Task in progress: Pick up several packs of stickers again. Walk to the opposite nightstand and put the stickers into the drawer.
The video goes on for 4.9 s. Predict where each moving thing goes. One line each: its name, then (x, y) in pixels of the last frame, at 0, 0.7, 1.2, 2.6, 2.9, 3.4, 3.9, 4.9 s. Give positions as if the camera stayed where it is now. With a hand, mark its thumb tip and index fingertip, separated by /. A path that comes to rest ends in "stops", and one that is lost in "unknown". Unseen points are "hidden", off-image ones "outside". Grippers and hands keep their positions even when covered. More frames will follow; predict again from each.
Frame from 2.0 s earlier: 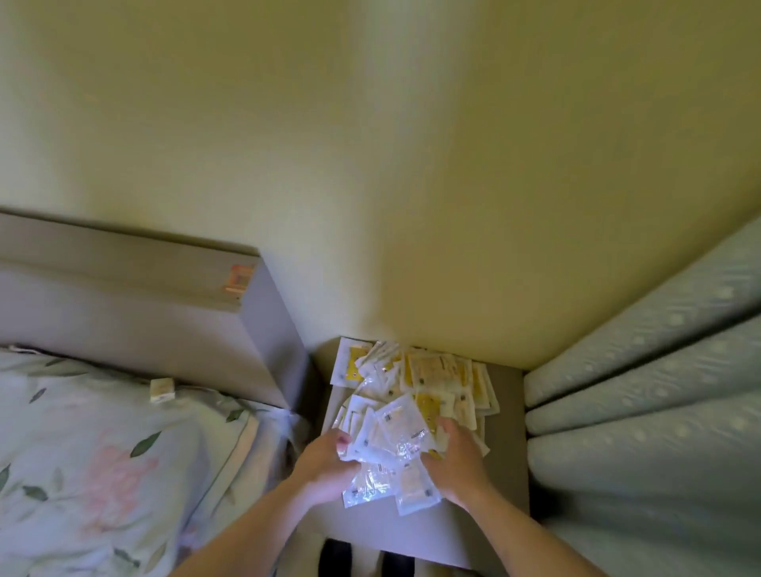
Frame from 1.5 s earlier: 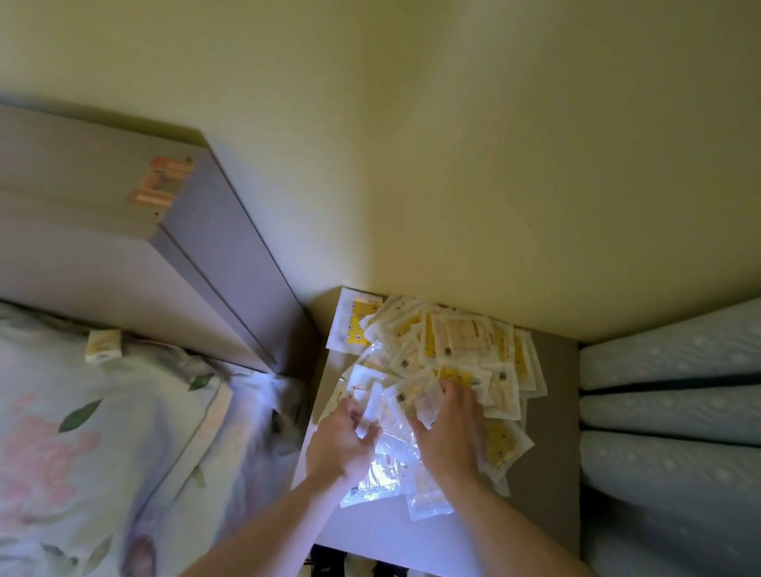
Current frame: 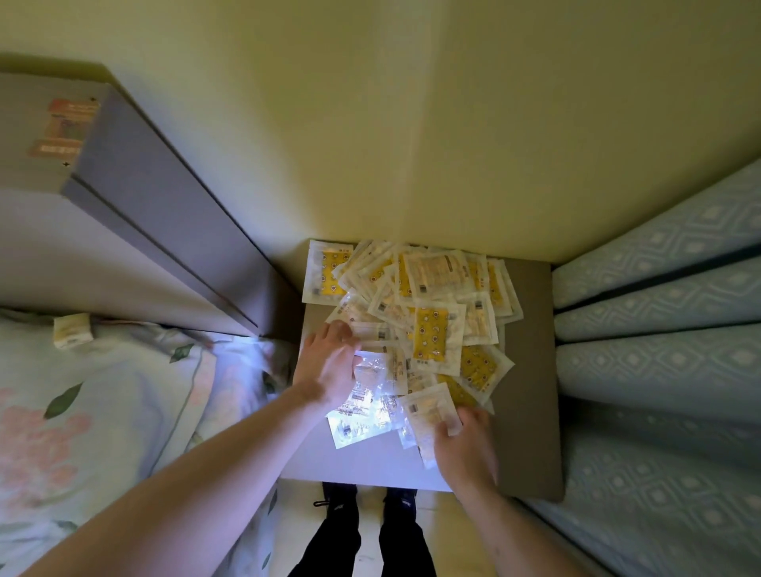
bunch of white sticker packs: (366, 363) (374, 381) (395, 411) outside hidden hidden hidden hidden
bunch of pale yellow sticker packs: (430, 416) (431, 434) (446, 436) outside hidden hidden hidden hidden
left hand: (356, 353)/(358, 345) (358, 367)/(359, 358) (378, 393)/(382, 391) outside unknown
right hand: (445, 419)/(448, 415) (444, 438)/(447, 425) (463, 442)/(465, 432) outside unknown

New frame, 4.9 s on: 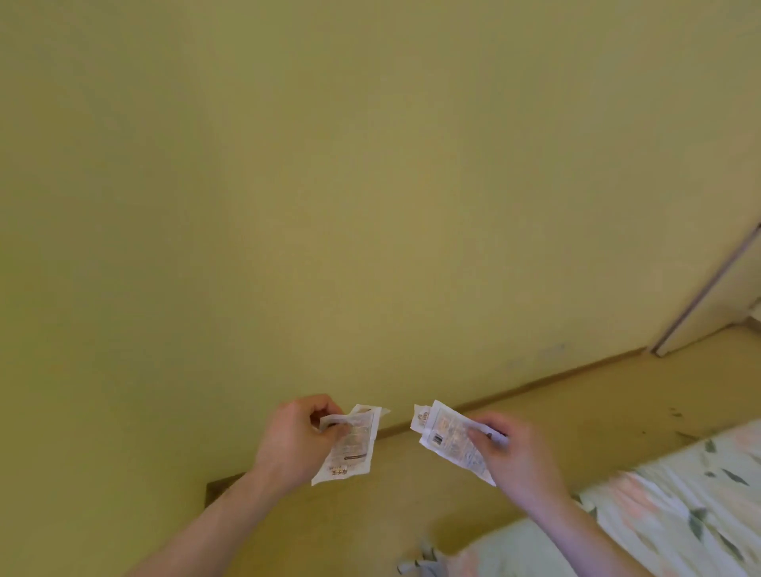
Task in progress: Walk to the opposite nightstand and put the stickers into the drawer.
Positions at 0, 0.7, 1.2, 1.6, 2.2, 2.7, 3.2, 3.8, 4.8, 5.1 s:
bunch of white sticker packs: (351, 444) (504, 297) (618, 277) (717, 265) outside outside outside outside outside outside
bunch of pale yellow sticker packs: (455, 438) (565, 331) (676, 303) outside outside outside outside outside outside outside
left hand: (343, 425)/(341, 431) (504, 288)/(503, 286) (620, 268)/(618, 264) (725, 255)/(722, 251) outside outside outside outside outside outside
right hand: (473, 430)/(462, 434) (582, 327)/(573, 325) (699, 303)/(691, 296) outside outside outside outside outside outside outside

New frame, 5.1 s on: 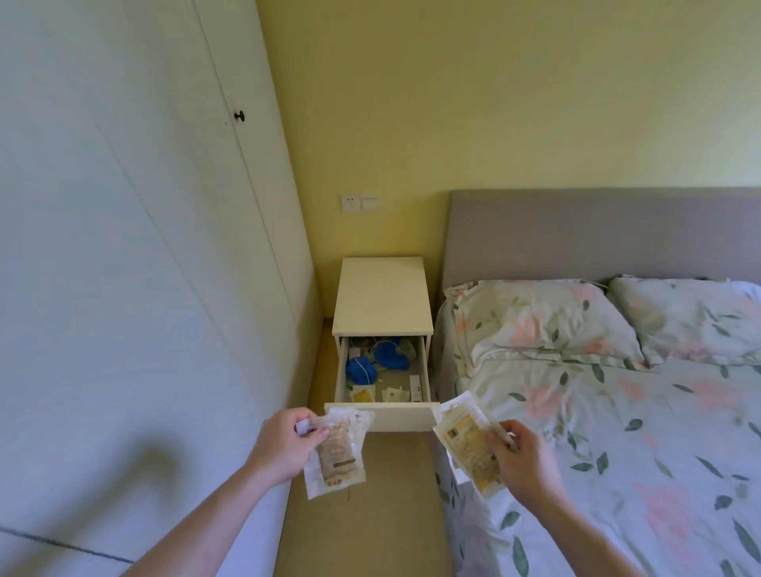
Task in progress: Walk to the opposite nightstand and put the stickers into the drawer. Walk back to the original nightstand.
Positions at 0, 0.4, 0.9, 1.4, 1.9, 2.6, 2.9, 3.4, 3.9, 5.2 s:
bunch of white sticker packs: (337, 451) (335, 381) (337, 347) (356, 364) (365, 388) (366, 383) (366, 393) (365, 388) (368, 325) hidden
bunch of pale yellow sticker packs: (470, 441) (445, 371) (419, 346) (405, 356) (398, 386) (403, 389) (400, 392) (401, 398) (401, 398) hidden
left hand: (330, 427)/(327, 433) (327, 362)/(324, 366) (335, 335)/(334, 337) (355, 355)/(354, 356) (361, 382)/(360, 383) (362, 382)/(364, 379) (361, 391)/(363, 386) (358, 390)/(361, 376) (379, 335)/(385, 330) outside
right hand: (492, 431)/(487, 433) (465, 363)/(458, 373) (430, 340)/(425, 346) (415, 348)/(411, 355) (406, 377)/(404, 380) (412, 386)/(407, 389) (407, 388)/(405, 389) (406, 396)/(409, 390) (413, 339)/(414, 331) outside

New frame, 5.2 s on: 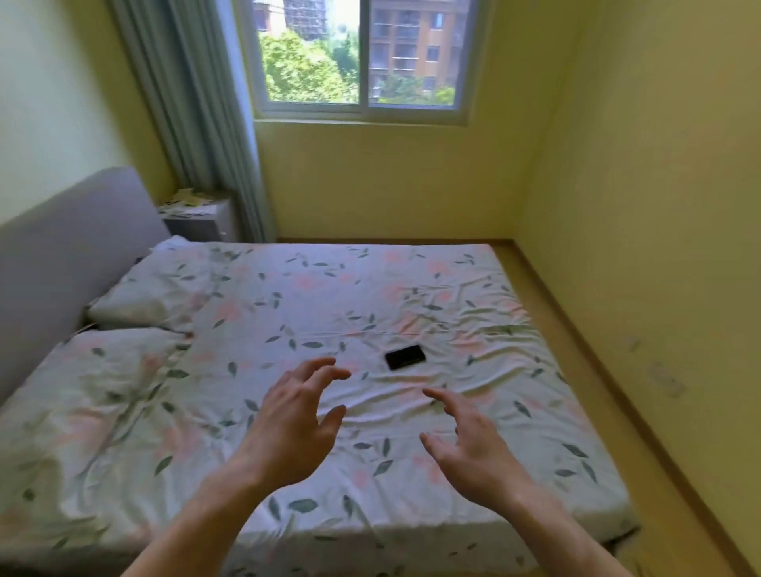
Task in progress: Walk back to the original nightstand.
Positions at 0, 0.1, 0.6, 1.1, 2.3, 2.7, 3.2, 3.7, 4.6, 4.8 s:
left hand: (346, 405)/(350, 371) (404, 391)/(408, 361) (589, 318)/(590, 298) (731, 281)/(732, 261) (636, 195)/(624, 181) (603, 162)/(595, 151) (560, 139)/(550, 130) (504, 132)/(495, 125) (456, 114)/(447, 110) (436, 117)/(428, 113)
right hand: (422, 430)/(421, 383) (476, 421)/(472, 376) (669, 333)/(666, 304) outside (678, 185)/(667, 170) (633, 156)/(625, 143) (581, 128)/(573, 118) (529, 119)/(522, 109) (455, 104)/(447, 98) (435, 105)/(426, 99)

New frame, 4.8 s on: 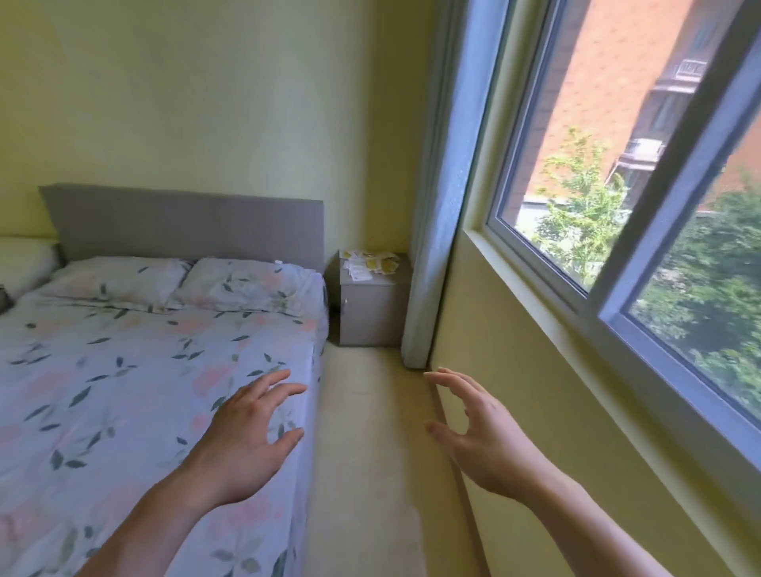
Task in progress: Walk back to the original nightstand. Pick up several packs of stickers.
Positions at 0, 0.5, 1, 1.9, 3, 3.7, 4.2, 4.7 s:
bunch of white sticker packs: hidden hidden hidden (362, 274) (362, 274) (364, 275) (354, 263) (339, 260)
bunch of bright yellow sticker packs: hidden hidden hidden (373, 263) (373, 263) (371, 263) (372, 265) (356, 262)
left hand: (302, 426)/(306, 386) (327, 294)/(329, 276) (352, 246)/(353, 235) (347, 217)/(347, 213) (361, 262)/(357, 255) (357, 275)/(356, 267) (352, 262)/(351, 262) (339, 259)/(336, 259)
right hand: (428, 421)/(427, 372) (395, 300)/(395, 275) (402, 251)/(401, 237) (384, 224)/(385, 218) (379, 251)/(379, 248) (372, 267)/(375, 259) (373, 268)/(376, 264) (359, 260)/(360, 260)

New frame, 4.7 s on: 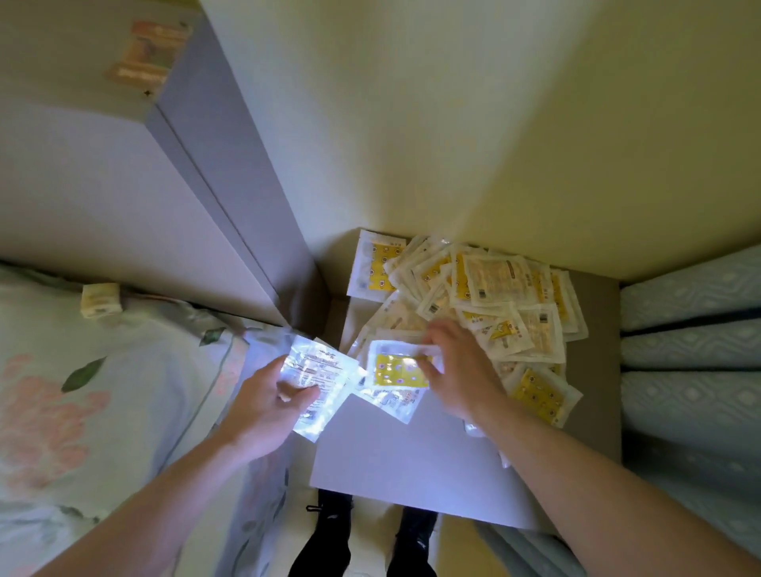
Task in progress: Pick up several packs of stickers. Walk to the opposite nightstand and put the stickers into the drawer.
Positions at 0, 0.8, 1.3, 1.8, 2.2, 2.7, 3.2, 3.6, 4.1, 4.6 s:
bunch of white sticker packs: (319, 383) (317, 422) outside hidden hidden hidden hidden hidden hidden hidden
bunch of bright yellow sticker packs: (401, 368) (475, 425) outside hidden hidden hidden hidden hidden hidden hidden
left hand: (318, 387)/(307, 378) (321, 419)/(310, 408) outside unknown
right hand: (415, 358)/(423, 344) (468, 408)/(495, 401) outside unknown

